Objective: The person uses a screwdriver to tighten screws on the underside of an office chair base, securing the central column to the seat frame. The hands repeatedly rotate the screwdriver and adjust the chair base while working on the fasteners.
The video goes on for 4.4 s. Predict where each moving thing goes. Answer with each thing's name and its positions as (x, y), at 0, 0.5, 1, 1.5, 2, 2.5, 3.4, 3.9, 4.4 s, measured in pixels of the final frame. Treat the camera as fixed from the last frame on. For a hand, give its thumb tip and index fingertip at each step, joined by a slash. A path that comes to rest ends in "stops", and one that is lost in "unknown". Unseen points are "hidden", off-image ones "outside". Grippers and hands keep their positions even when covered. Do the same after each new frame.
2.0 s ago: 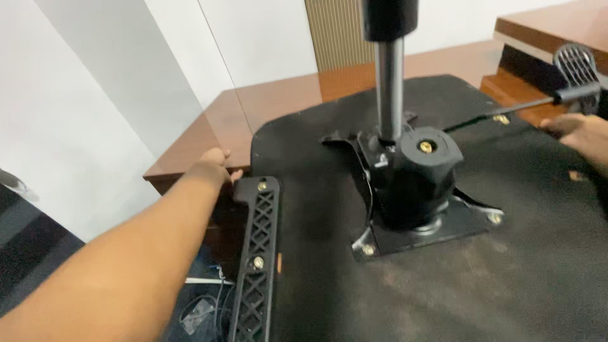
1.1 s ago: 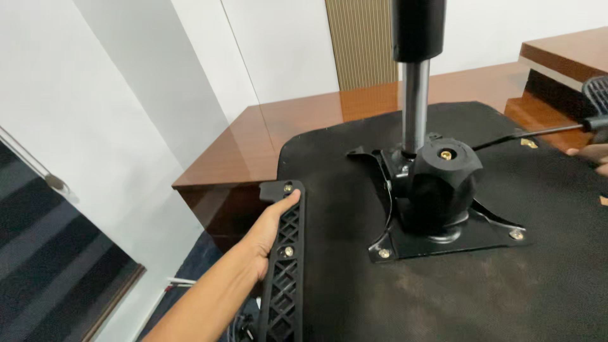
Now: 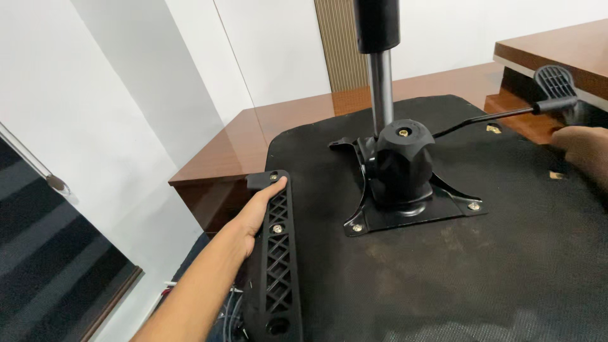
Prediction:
black-handled screwdriver: hidden (588, 136) (555, 60) (374, 138) (316, 155) (282, 154) (326, 139) (328, 138) (327, 144)
left hand: (285, 178)/(296, 202) (276, 180)/(285, 196) (341, 235)/(329, 214) (333, 203)/(342, 195) (330, 177)/(338, 167) (297, 163)/(300, 154) (320, 152)/(336, 131) (327, 155)/(339, 135) (339, 165)/(346, 148)
right hand: (551, 134)/(553, 135) (591, 127)/(590, 135) (536, 85)/(518, 88) (363, 167)/(370, 142) (340, 194)/(338, 166) (364, 209)/(353, 197) (355, 210)/(358, 204) (356, 211)/(356, 207) (350, 215)/(357, 208)

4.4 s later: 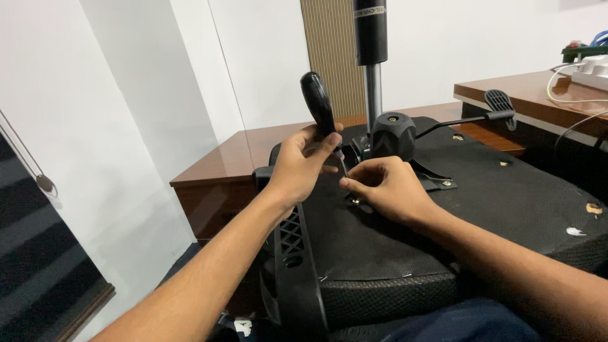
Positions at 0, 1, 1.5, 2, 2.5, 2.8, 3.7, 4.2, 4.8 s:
black-handled screwdriver: (327, 125) (337, 122) (340, 120) (342, 122) (339, 120) (335, 122) (344, 122) (348, 122) (350, 123)
left hand: (339, 135)/(342, 128) (353, 133)/(350, 128) (353, 129)/(352, 123) (361, 136)/(346, 129) (348, 130)/(354, 128) (346, 134)/(352, 137) (355, 163)/(356, 157) stops

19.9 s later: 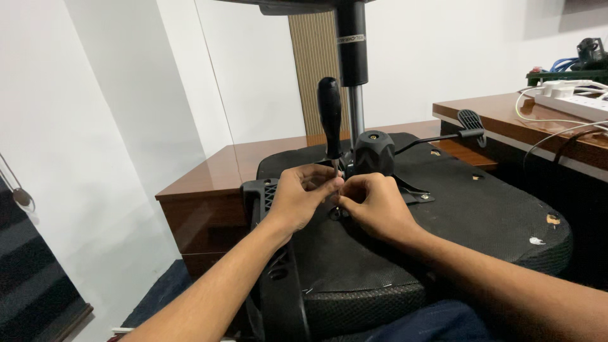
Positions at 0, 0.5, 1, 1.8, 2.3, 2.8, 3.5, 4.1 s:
left hand: (341, 182)/(340, 179) (336, 177)/(341, 169) (343, 180)/(341, 178) (345, 176)/(342, 179) (345, 177)/(341, 179) (336, 170)/(339, 165) (342, 175)/(342, 171) (341, 173)/(344, 169)
right hand: (338, 199)/(342, 198) (337, 197)/(335, 192) (333, 194)/(340, 190) (337, 192)/(335, 188) (337, 197)/(342, 193) (339, 195)/(335, 187) (337, 195)/(340, 192) (337, 194)/(334, 188)

